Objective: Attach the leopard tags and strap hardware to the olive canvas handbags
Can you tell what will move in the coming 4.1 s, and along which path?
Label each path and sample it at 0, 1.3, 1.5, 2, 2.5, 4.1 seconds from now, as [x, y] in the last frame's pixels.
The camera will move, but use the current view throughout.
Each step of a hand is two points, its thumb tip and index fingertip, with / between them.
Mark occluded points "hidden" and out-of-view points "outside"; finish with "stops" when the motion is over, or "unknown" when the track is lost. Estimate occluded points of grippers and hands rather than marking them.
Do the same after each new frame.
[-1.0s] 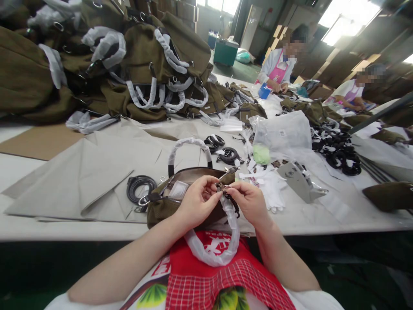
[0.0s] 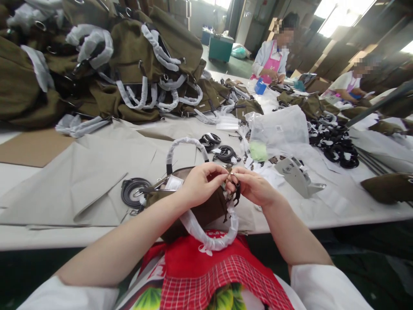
olive canvas handbag: [188, 203] [208, 204] [206, 205] [202, 206] [201, 208] [194, 216]
leopard tag with braided cord: [235, 184] [248, 196] [249, 196] [243, 199] hidden hidden
left hand: [227, 176]/[227, 176] [220, 187]/[225, 180] [227, 172]/[220, 177] [215, 160]/[214, 175] [220, 164]/[215, 177] [180, 192]/[191, 184]
right hand: [236, 175]/[238, 182] [250, 182]/[248, 183] [248, 181]/[247, 184] [240, 182]/[241, 188] unknown

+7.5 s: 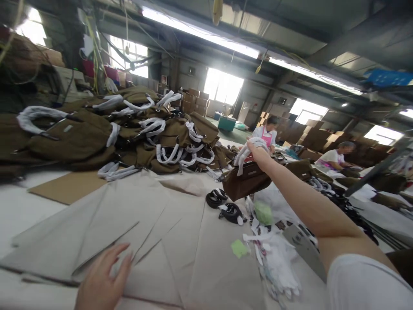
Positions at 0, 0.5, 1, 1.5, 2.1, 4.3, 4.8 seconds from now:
olive canvas handbag: [247, 179] [200, 279] [210, 257] [213, 260] [213, 252] hidden hidden
right hand: [247, 143]/[244, 141] [227, 219]/[214, 213] outside [277, 257]/[268, 249] [192, 260]/[196, 272] [240, 252]/[242, 253] [240, 253]/[242, 254]

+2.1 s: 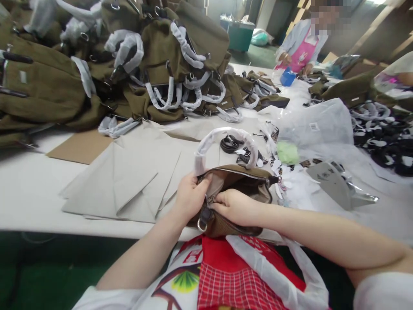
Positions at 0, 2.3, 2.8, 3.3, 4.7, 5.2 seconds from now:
olive canvas handbag: [232, 200] hidden hidden [215, 204] [231, 187] [239, 192]
small green tag: hidden [257, 184] [257, 184] [296, 170] hidden hidden
right hand: [211, 206]/[217, 215] [258, 190]/[260, 190] [258, 191]/[259, 191] [291, 174]/[286, 174] [236, 195]/[234, 198] [240, 204]/[236, 202]

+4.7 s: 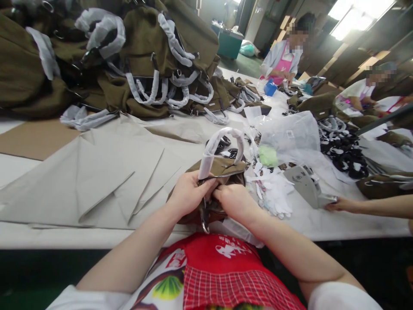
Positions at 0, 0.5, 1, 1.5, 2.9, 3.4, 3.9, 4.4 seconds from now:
olive canvas handbag: [214, 188] [222, 193] [221, 192] [222, 194] [220, 209] [208, 202] [214, 208] [194, 210]
left hand: [216, 181]/[215, 183] [218, 182]/[218, 183] [219, 183]/[219, 184] [218, 183]/[216, 182] [224, 197]/[218, 199] [225, 227]/[239, 204] [208, 222]/[216, 216] [232, 206]/[225, 213]
right hand: [219, 196]/[217, 199] [222, 205]/[218, 203] [217, 213]/[212, 210] [231, 207]/[222, 204] [223, 229]/[222, 235] [210, 221]/[201, 220] [217, 211]/[215, 208] unknown

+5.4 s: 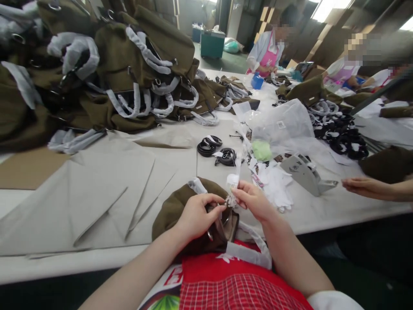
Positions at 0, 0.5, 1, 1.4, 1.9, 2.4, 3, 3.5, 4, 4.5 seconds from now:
olive canvas handbag: [196, 217] [194, 219] [194, 218] [194, 217] [189, 220] [191, 216] [188, 220] [188, 217] stops
white wrapped tag with metal clasp: [233, 185] [232, 189] [255, 164] hidden hidden hidden hidden hidden hidden hidden
left hand: [223, 208]/[224, 206] [225, 210]/[226, 213] [218, 207]/[217, 214] [215, 205]/[214, 212] [205, 212]/[213, 217] [202, 222]/[206, 223] [201, 213]/[205, 220] [202, 214]/[205, 222] [203, 217]/[206, 223] [199, 228]/[208, 228]
right hand: [231, 190]/[233, 194] [230, 195]/[232, 199] [254, 161]/[254, 165] [227, 187]/[222, 177] [229, 198]/[221, 205] [219, 224]/[226, 246] [217, 231]/[227, 252] [217, 229]/[223, 247] [216, 229]/[218, 247] [207, 227]/[216, 241]

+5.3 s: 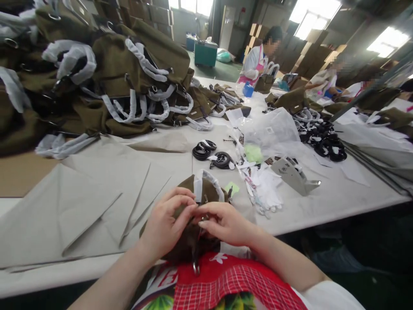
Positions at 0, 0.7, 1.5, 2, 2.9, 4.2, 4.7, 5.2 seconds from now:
olive canvas handbag: [190, 220] [190, 216] [185, 217] [185, 213] [186, 211] stops
coiled black strap: [221, 160] [219, 160] [180, 194] [179, 204] [179, 201] [184, 204] stops
left hand: [194, 207]/[195, 212] [215, 164]/[213, 161] [166, 191]/[166, 187] [170, 197]/[175, 199] [170, 203]/[177, 198] [184, 220]/[192, 221] [186, 219]/[191, 225] [188, 218]/[188, 229]
right hand: [202, 223]/[195, 213] [205, 220]/[197, 222] [187, 211]/[189, 219] [180, 217]/[180, 223] [185, 208]/[185, 199] [192, 217]/[188, 218] [194, 217]/[185, 218] [190, 216]/[189, 219]

